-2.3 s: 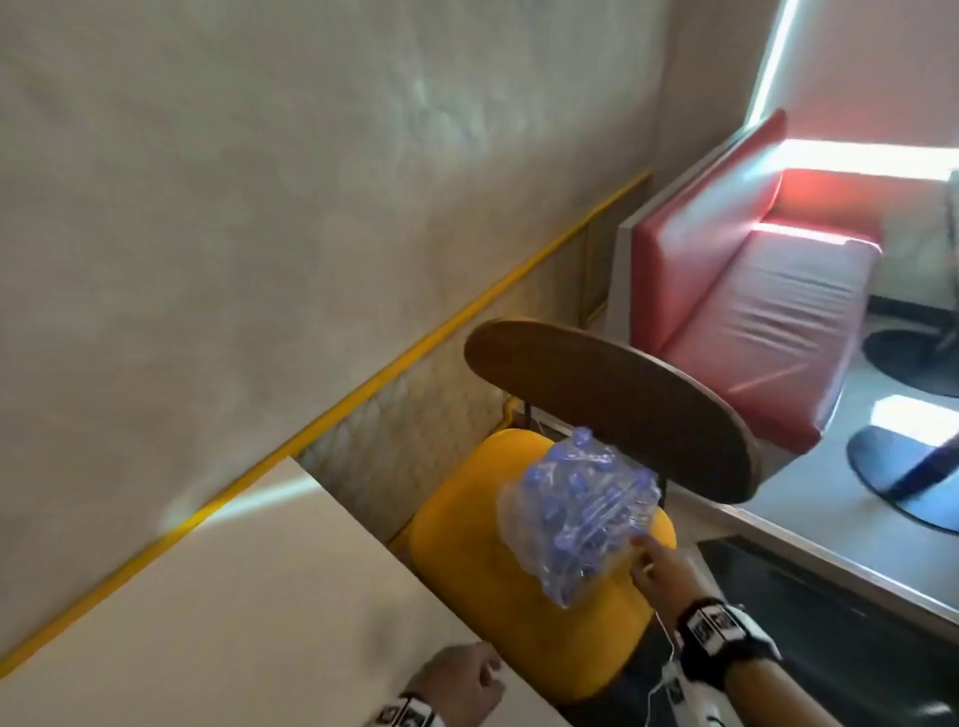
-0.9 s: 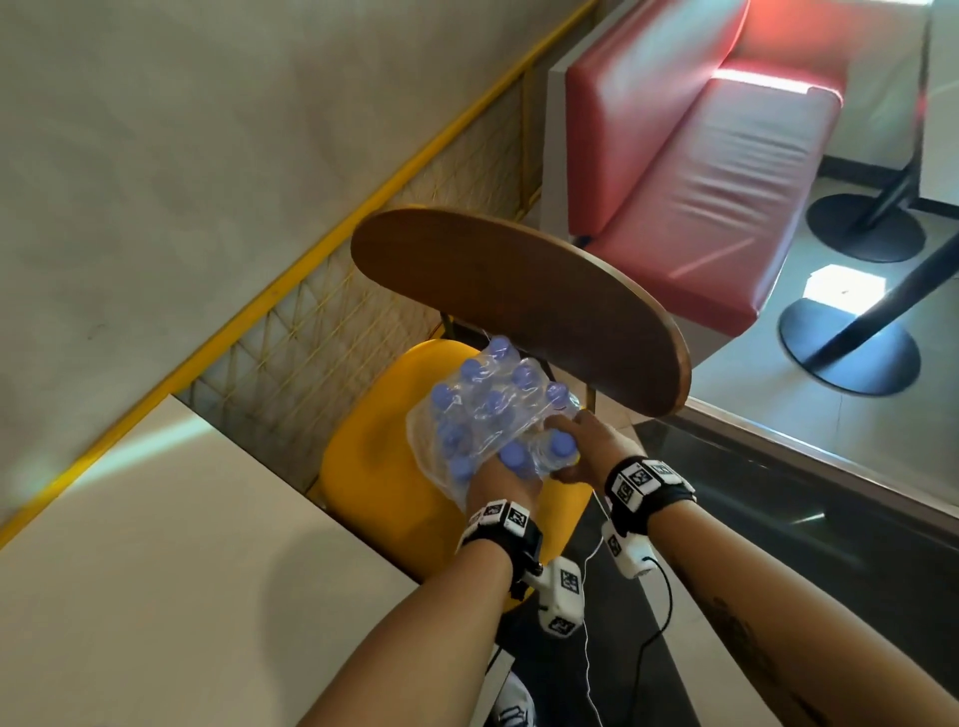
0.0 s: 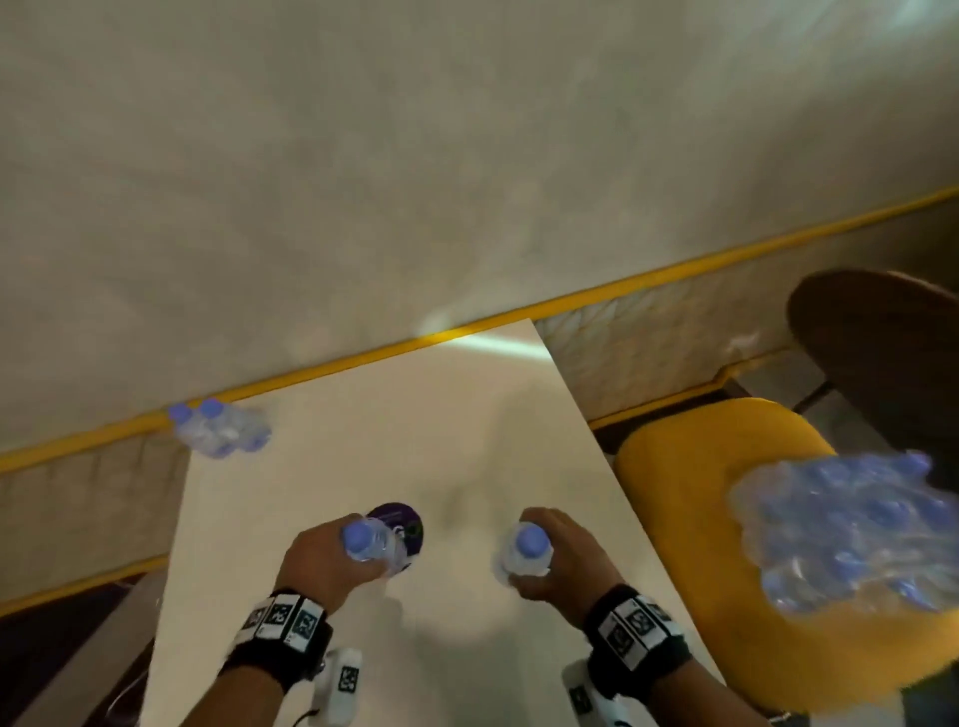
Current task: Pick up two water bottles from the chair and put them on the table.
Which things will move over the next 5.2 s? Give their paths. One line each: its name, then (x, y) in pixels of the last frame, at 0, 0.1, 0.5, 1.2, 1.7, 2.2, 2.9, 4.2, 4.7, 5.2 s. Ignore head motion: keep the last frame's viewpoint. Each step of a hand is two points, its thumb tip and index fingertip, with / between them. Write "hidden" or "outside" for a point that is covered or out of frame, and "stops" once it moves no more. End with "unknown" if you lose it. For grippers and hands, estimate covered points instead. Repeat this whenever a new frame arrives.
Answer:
small water bottle with blue cap: (375, 544) (317, 557) (233, 590) (220, 596) stops
small water bottle with blue cap: (524, 552) (449, 547) (294, 573) (277, 579) stops
small water bottle with blue cap: hidden hidden hidden hidden hidden hidden (835, 575) (229, 667) (212, 654) (210, 655)
small water bottle with blue cap: hidden hidden hidden hidden hidden outside outside (299, 636) (273, 632) (276, 633)
left hand: (394, 573)/(383, 540) (339, 591)/(326, 563) (249, 615)/(234, 586) (228, 620)/(171, 572) (627, 691)/(608, 667) (906, 669)/(827, 607) (879, 594)/(821, 602) (258, 690)/(233, 653) (244, 663)/(226, 642) (250, 686)/(191, 663)
right hand: (510, 585)/(520, 537) (437, 582)/(444, 538) (283, 606)/(289, 557) (311, 615)/(335, 549) (770, 657)/(778, 656) (928, 604)/outside (918, 582)/outside (295, 682)/(306, 632) (270, 670)/(289, 612) (373, 662)/(388, 624)

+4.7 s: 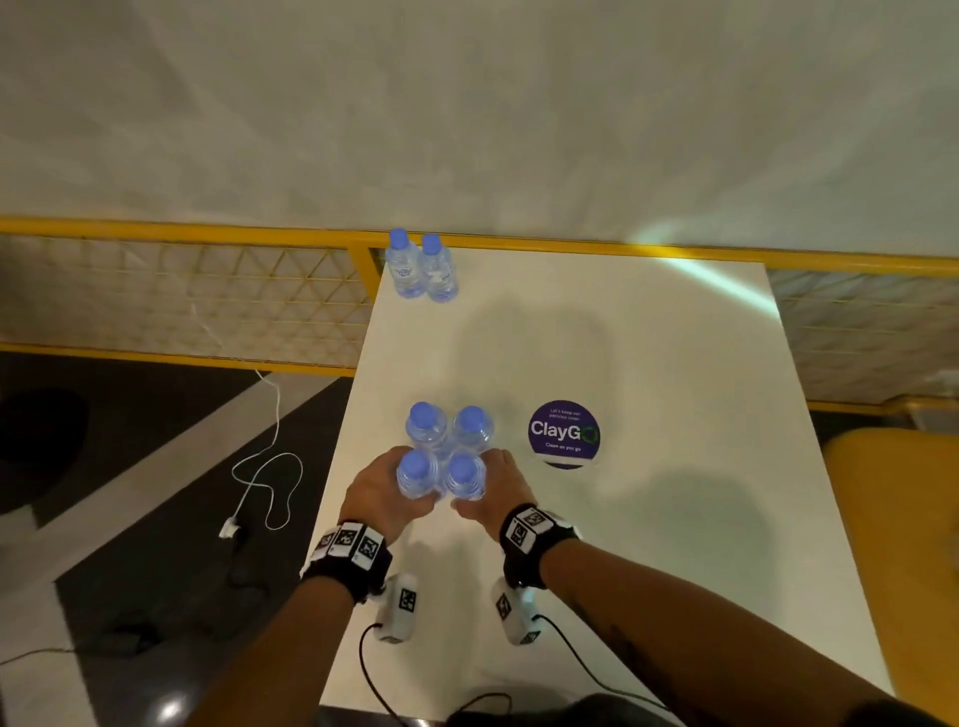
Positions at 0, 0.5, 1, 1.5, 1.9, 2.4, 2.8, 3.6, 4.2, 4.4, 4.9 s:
small water bottle with blue cap: hidden hidden hidden outside outside outside (675, 479) (518, 436) stops
small water bottle with blue cap: hidden hidden hidden hidden outside outside (817, 563) (521, 482) (534, 491) stops
left hand: (446, 492)/(424, 466) (460, 515)/(418, 475) (930, 707)/(899, 678) outside outside outside (694, 516)/(668, 472) (502, 455)/(512, 431) (545, 444)/(567, 404) (715, 507)/(716, 483) outside
right hand: (453, 505)/(470, 463) (563, 540)/(574, 513) outside outside outside outside (748, 583)/(768, 532) (508, 509)/(527, 465) (629, 549)/(640, 521) (816, 613)/(838, 609) outside

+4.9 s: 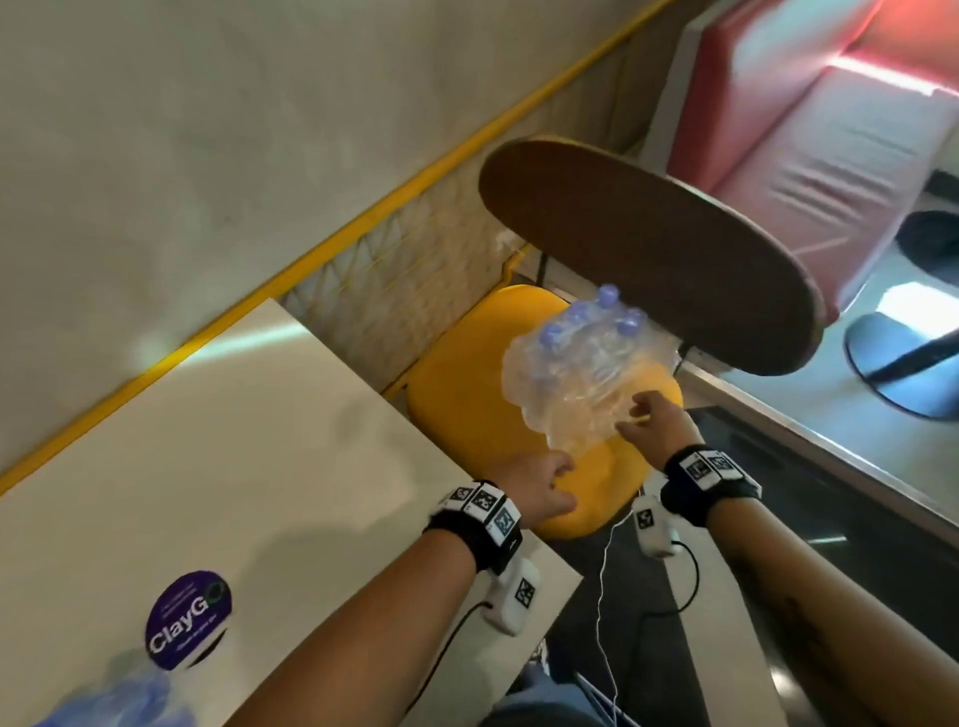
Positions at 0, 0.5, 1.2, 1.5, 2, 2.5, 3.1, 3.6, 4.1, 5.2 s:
small water bottle with blue cap: hidden (550, 340) (586, 396) (496, 459) (162, 618) (119, 681) stops
small water bottle with blue cap: hidden (630, 332) (621, 382) (577, 462) (262, 656) outside outside stops
small water bottle with blue cap: hidden hidden (573, 325) (573, 325) (573, 325) (573, 325) (573, 325) (573, 325) (573, 325) (570, 349)
left hand: (575, 503)/(569, 464) (585, 389)/(581, 393) (610, 415)/(589, 382) (509, 489)/(494, 441) (175, 632)/(147, 622) (128, 715)/(112, 673) outside/(127, 645) (369, 539)/(375, 505) (621, 432)/(600, 405) (582, 429)/(585, 404)
right hand: (618, 427)/(637, 404) (603, 373)/(613, 361) (608, 410)/(619, 372) (576, 490)/(577, 446) (298, 677)/(283, 625) outside/(173, 692) outside/(170, 683) (473, 519)/(473, 520) (610, 385)/(613, 375) (611, 361)/(611, 364)

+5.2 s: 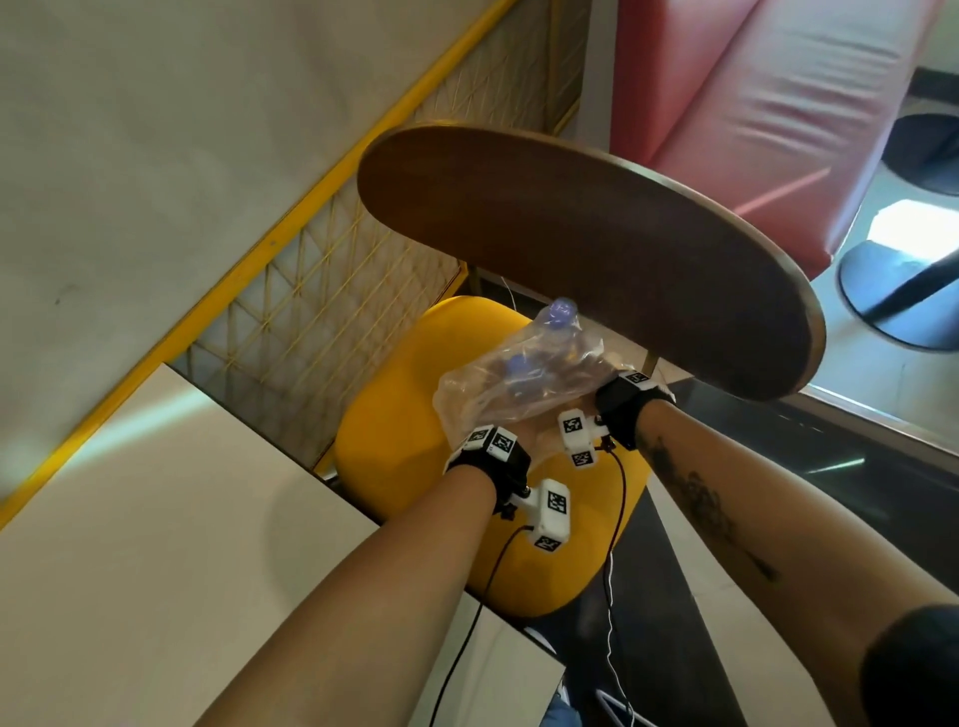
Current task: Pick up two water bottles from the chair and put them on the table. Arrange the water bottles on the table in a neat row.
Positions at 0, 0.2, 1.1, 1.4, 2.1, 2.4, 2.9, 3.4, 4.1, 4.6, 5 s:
small water bottle with blue cap: (517, 375) (524, 394) outside outside outside outside outside stops
small water bottle with blue cap: (557, 330) (553, 332) (529, 571) outside outside outside outside stops
left hand: (546, 468)/(546, 435) (562, 428)/(549, 447) outside outside outside outside outside outside outside outside outside
right hand: (574, 371)/(575, 372) (561, 387)/(571, 380) (532, 621)/(519, 563) outside outside outside outside outside outside outside outside

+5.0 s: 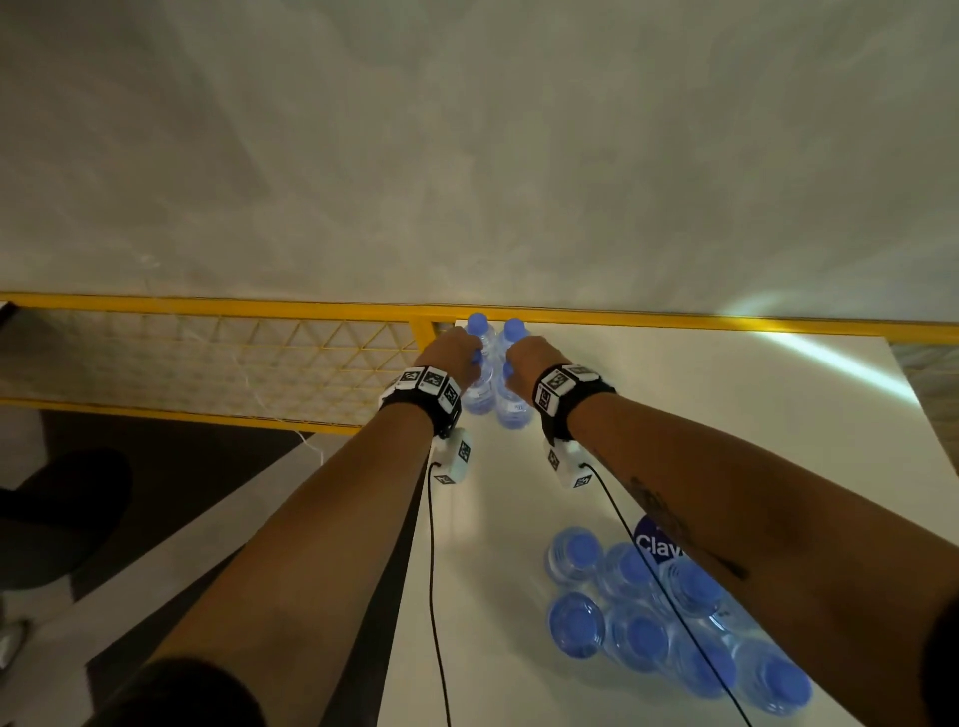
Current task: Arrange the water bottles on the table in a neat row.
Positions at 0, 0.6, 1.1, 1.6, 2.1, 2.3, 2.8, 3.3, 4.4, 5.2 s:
small water bottle with blue cap: (512, 399) (514, 392) (513, 375) stops
small water bottle with blue cap: (575, 556) (575, 556) (575, 556) (583, 555) (587, 416) (579, 368) (554, 343) (554, 339) stops
small water bottle with blue cap: (577, 624) (577, 624) (577, 624) (568, 630) (579, 544) (573, 475) (562, 392) (559, 390) (577, 399) (577, 399)
small water bottle with blue cap: (626, 573) (626, 573) (626, 573) (626, 573) (626, 573) (626, 573) (626, 573) (626, 573) (641, 571) (608, 361)
small water bottle with blue cap: (638, 637) (638, 637) (638, 637) (638, 637) (638, 637) (638, 637) (638, 637) (638, 637) (631, 635) (618, 447)
left hand: (470, 357)/(469, 362) (470, 358)/(470, 361) (545, 457)/(549, 431) (589, 573)/(578, 556) (592, 402)/(592, 386) (582, 351)/(584, 337) (549, 341)/(543, 344) (559, 342)/(549, 339) (645, 588)/(627, 571) (614, 348)/(603, 347)
right hand: (515, 355)/(510, 328) (510, 350)/(511, 353) (556, 502)/(555, 478) (590, 629)/(581, 619) (579, 538)/(580, 525) (574, 466)/(578, 455) (560, 380)/(563, 376) (554, 369)/(556, 353) (658, 644)/(645, 623) (621, 440)/(630, 434)

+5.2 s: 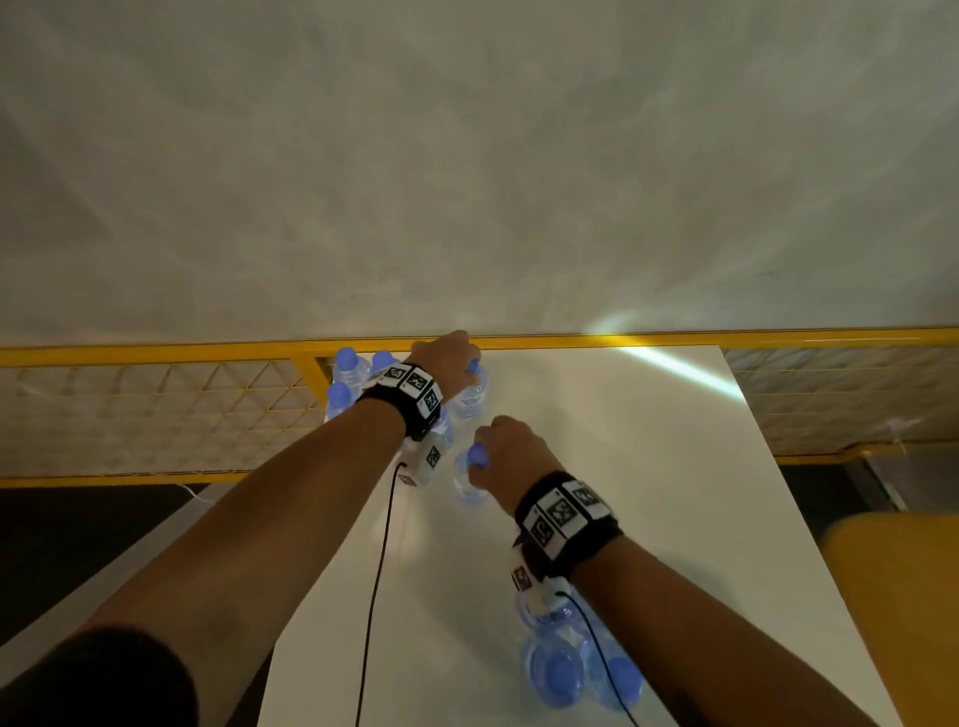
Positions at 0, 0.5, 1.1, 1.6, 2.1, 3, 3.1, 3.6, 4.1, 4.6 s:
small water bottle with blue cap: (469, 388) (469, 373) stops
small water bottle with blue cap: (474, 472) (466, 429) (466, 418) stops
small water bottle with blue cap: (545, 609) (545, 609) (545, 609) (545, 609) (558, 598) (511, 374) stops
small water bottle with blue cap: (556, 669) (556, 669) (556, 669) (556, 669) (541, 670) (514, 426) (513, 420) (504, 420) (512, 422) (522, 424)
small water bottle with blue cap: (616, 678) (616, 678) (616, 678) (616, 678) (616, 678) (616, 678) (616, 678) (616, 678) (616, 678) (601, 663)
left hand: (476, 375)/(463, 375) (464, 374)/(461, 374) (458, 375)/(465, 352) (560, 554)/(548, 534) (556, 612)/(542, 603) (508, 366)/(500, 367) (504, 367)/(498, 370) (505, 366)/(507, 356) (553, 418)/(552, 400) (610, 615)/(604, 603)
right hand: (472, 465)/(482, 458) (467, 409)/(468, 395) (467, 402)/(472, 386) (537, 632)/(537, 592) (580, 693)/(555, 666) (522, 413)/(520, 404) (518, 403)/(517, 392) (506, 392)/(503, 382) (563, 517)/(561, 497) (622, 687)/(604, 658)

